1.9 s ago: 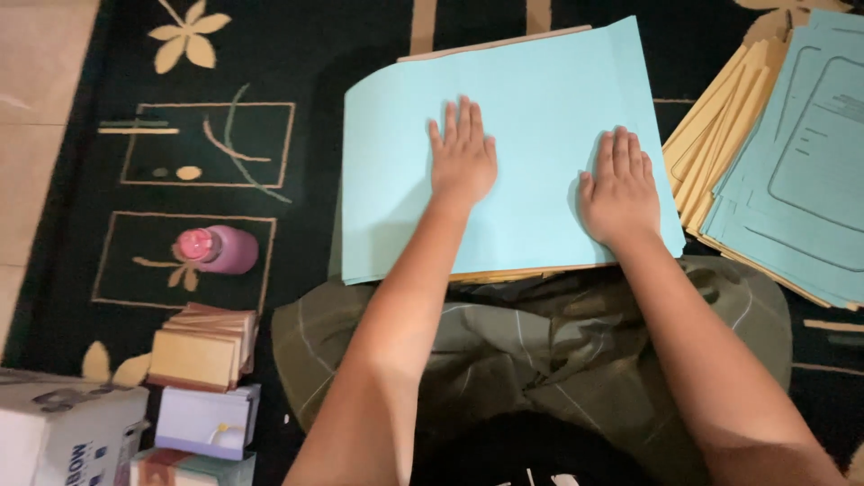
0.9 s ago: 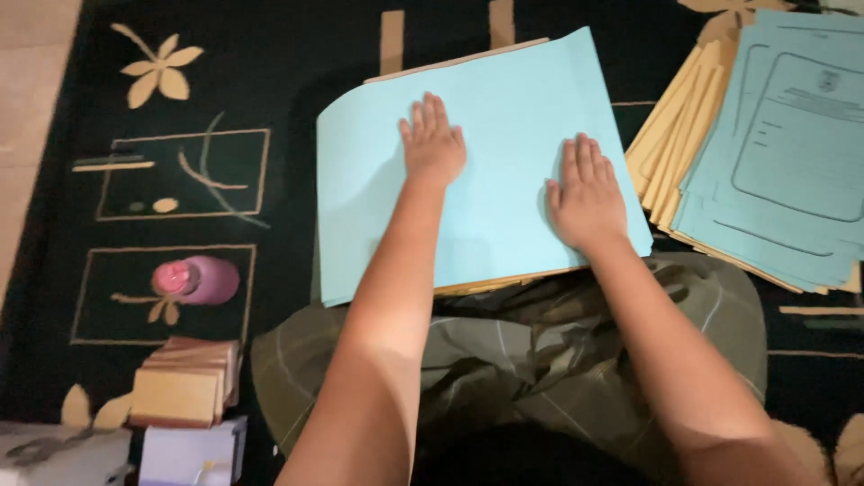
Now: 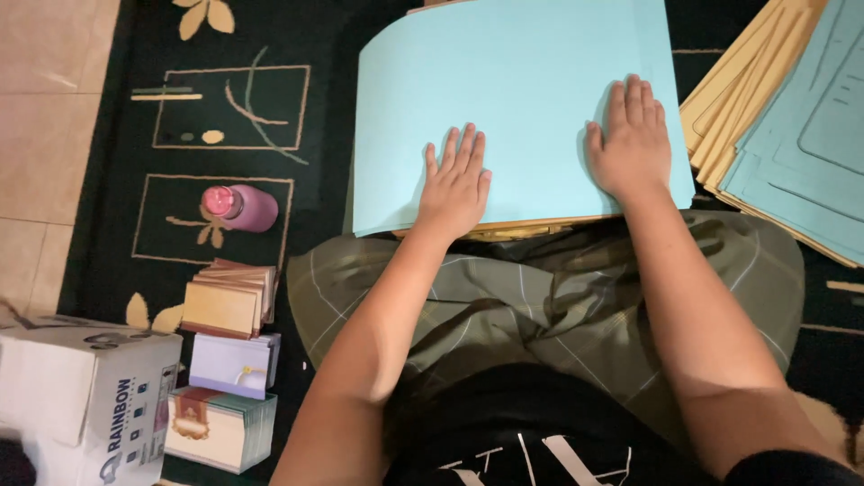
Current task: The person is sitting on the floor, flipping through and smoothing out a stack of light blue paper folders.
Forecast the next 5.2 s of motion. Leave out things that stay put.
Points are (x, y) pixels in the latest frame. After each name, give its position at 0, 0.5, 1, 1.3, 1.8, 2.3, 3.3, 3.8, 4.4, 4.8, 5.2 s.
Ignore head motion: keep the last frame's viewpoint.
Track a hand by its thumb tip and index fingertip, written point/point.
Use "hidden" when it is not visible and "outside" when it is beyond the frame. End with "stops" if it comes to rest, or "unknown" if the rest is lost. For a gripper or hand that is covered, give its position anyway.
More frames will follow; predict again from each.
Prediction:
light blue printed paper folder: (823, 108) (823, 108) (823, 108) (823, 108) (856, 96) outside (577, 74) (573, 83) stops
left hand: (487, 173)/(476, 135) (507, 162)/(490, 124) (520, 151)/(498, 116) (650, 158)/(661, 125) (748, 151)/(740, 129) (818, 120)/(782, 113) (420, 174)/(428, 153) (469, 179)/(465, 144) (476, 193)/(468, 143) stops
right hand: (595, 123)/(625, 83) (598, 121)/(630, 79) (615, 148)/(650, 111) (860, 125)/outside (855, 184)/(856, 175) (851, 176)/(855, 171) (651, 156)/(674, 121) (643, 165)/(667, 131) (637, 168)/(666, 135) stops

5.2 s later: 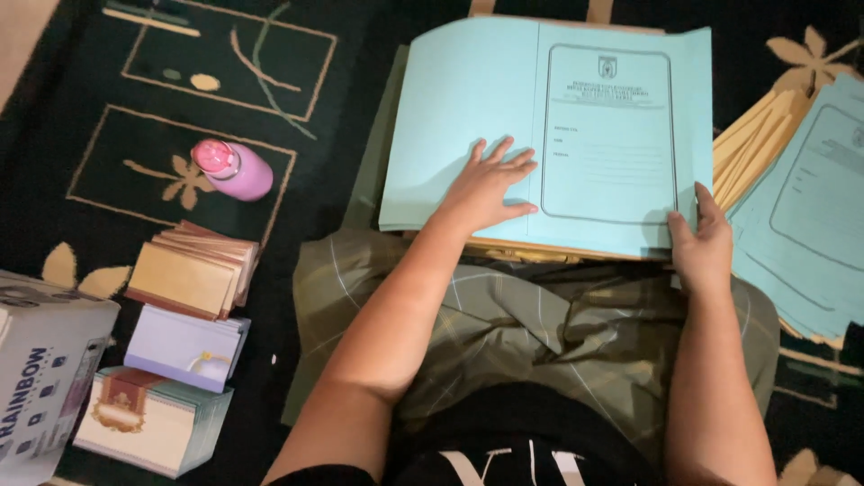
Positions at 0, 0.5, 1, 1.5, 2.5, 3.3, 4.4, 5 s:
light blue printed paper folder: (617, 135) (614, 135) (617, 127) (614, 108) (549, 145) (553, 137) (543, 132) (539, 128)
left hand: (533, 211)/(532, 165) (533, 213)/(530, 166) (531, 211)/(532, 165) (523, 200)/(534, 174) (529, 172)/(536, 141) (532, 169)/(532, 137) (529, 170)/(530, 137) (536, 167)/(538, 132)
right hand: (676, 220)/(698, 190) (675, 216)/(689, 197) (710, 189)/(671, 179) (578, 199)/(562, 194) (542, 230)/(539, 184) (624, 195)/(672, 178) (623, 102)/(659, 80) (632, 138)/(675, 109)

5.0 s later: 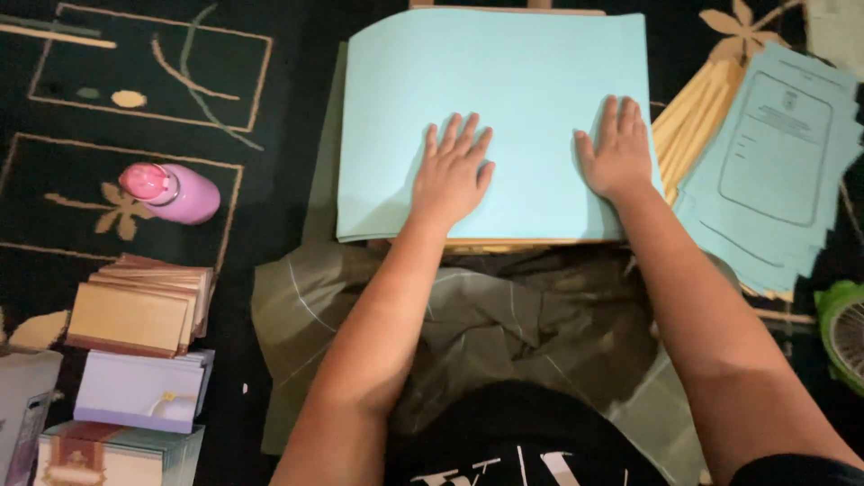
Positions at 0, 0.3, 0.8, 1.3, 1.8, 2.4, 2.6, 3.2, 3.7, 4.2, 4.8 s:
left hand: (491, 167)/(489, 133) (484, 165)/(481, 133) (489, 168)/(484, 135) (487, 160)/(481, 126) (475, 162)/(472, 126) (475, 194)/(472, 165) (465, 156)/(466, 129) (482, 78)/(461, 47) (483, 194)/(470, 159) (486, 113)/(457, 85) (497, 190)/(485, 161)
right hand: (578, 132)/(613, 101) (561, 55)/(586, 27) (585, 120)/(614, 87) (579, 120)/(610, 93) (557, 70)/(588, 44) (562, 158)/(590, 127) (558, 164)/(583, 134) (556, 169)/(581, 136) (543, 170)/(569, 138) (552, 199)/(580, 166) (572, 171)/(576, 161)

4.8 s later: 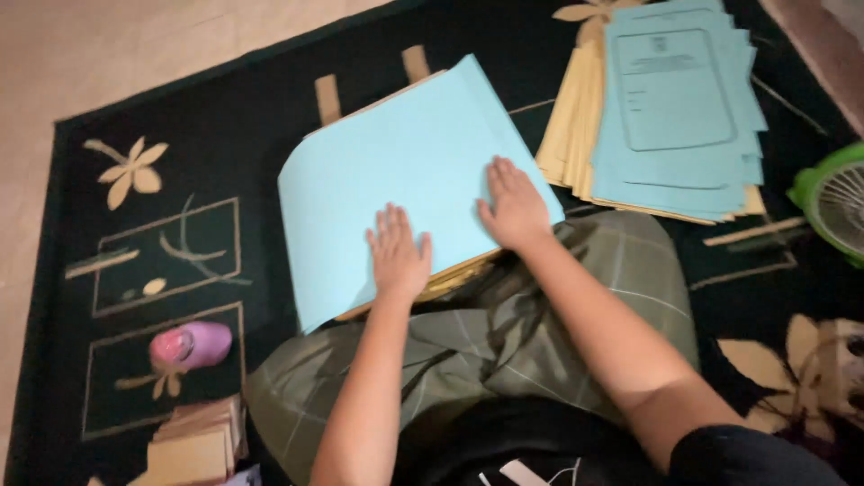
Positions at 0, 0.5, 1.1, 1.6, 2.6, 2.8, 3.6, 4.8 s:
light blue printed paper folder: (674, 92) (674, 92) (674, 92) (670, 97) (678, 95) (682, 96) (581, 89) (425, 196)
left hand: (427, 239)/(411, 219) (574, 203)/(574, 188) (610, 186)/(585, 171) (603, 184)/(579, 180) (619, 168)/(614, 179) (618, 168)/(609, 164) (491, 185)/(493, 170) (408, 278)/(394, 243)
right hand: (484, 192)/(494, 177) (667, 169)/(665, 163) (645, 172)/(641, 176) (637, 192)/(639, 181) (639, 203)/(636, 182) (637, 200)/(636, 185) (650, 165)/(644, 147) (509, 220)/(511, 194)

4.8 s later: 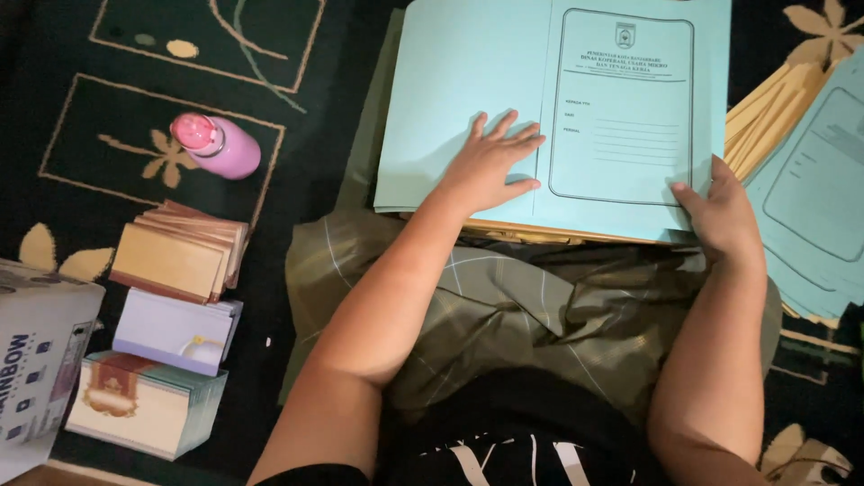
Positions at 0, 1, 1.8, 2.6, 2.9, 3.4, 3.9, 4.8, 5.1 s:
light blue printed paper folder: (624, 108) (628, 109) (633, 104) (650, 80) (591, 90) (558, 106) (547, 109) stops
left hand: (537, 186)/(542, 138) (539, 199)/(546, 145) (538, 197)/(543, 142) (544, 194)/(553, 144) (429, 65)/(461, 56) (516, 130)/(519, 97) (500, 135)/(506, 97) (489, 123)/(488, 83) (504, 140)/(517, 105)
right hand: (680, 190)/(694, 163) (683, 189)/(704, 154) (689, 187)/(720, 161) (586, 162)/(579, 155) (536, 185)/(544, 159) (525, 194)/(541, 152) (530, 102)/(535, 59) (533, 17)/outside (596, 140)/(624, 104)

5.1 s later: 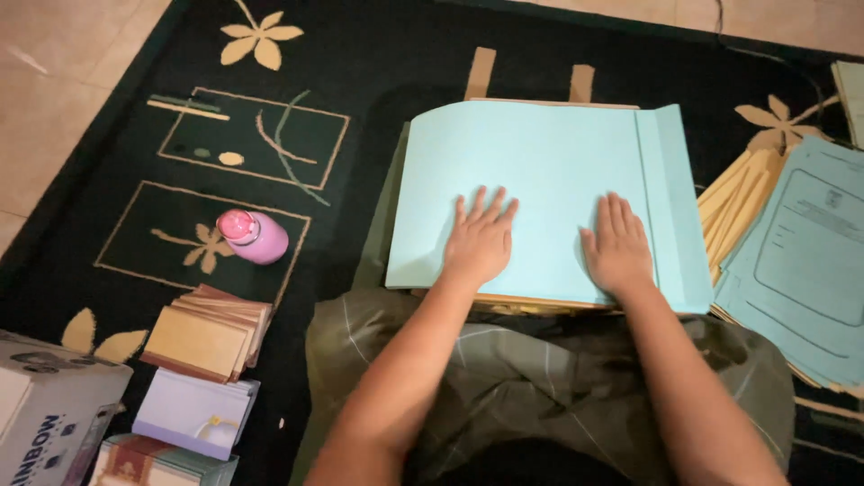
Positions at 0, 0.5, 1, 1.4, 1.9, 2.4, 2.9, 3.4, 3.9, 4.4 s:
light blue printed paper folder: (543, 203) (543, 203) (543, 203) (543, 203) (530, 201) (519, 200) (528, 201) stops
left hand: (505, 231)/(513, 203) (513, 195)/(529, 168) (531, 140)/(529, 117) (569, 244)/(558, 210) (556, 233)/(548, 202) (555, 228)/(548, 198) (562, 242)/(555, 209) (553, 229)/(547, 191) (549, 236)/(541, 199) (545, 242)/(538, 209)
right hand: (584, 230)/(604, 201) (590, 243)/(612, 218) (589, 240)/(607, 217) (590, 251)/(615, 224) (607, 240)/(638, 219) (613, 164)/(627, 144) (638, 280)/(657, 253) (608, 146)/(626, 124) (615, 179)/(633, 155) (605, 269)/(629, 245)

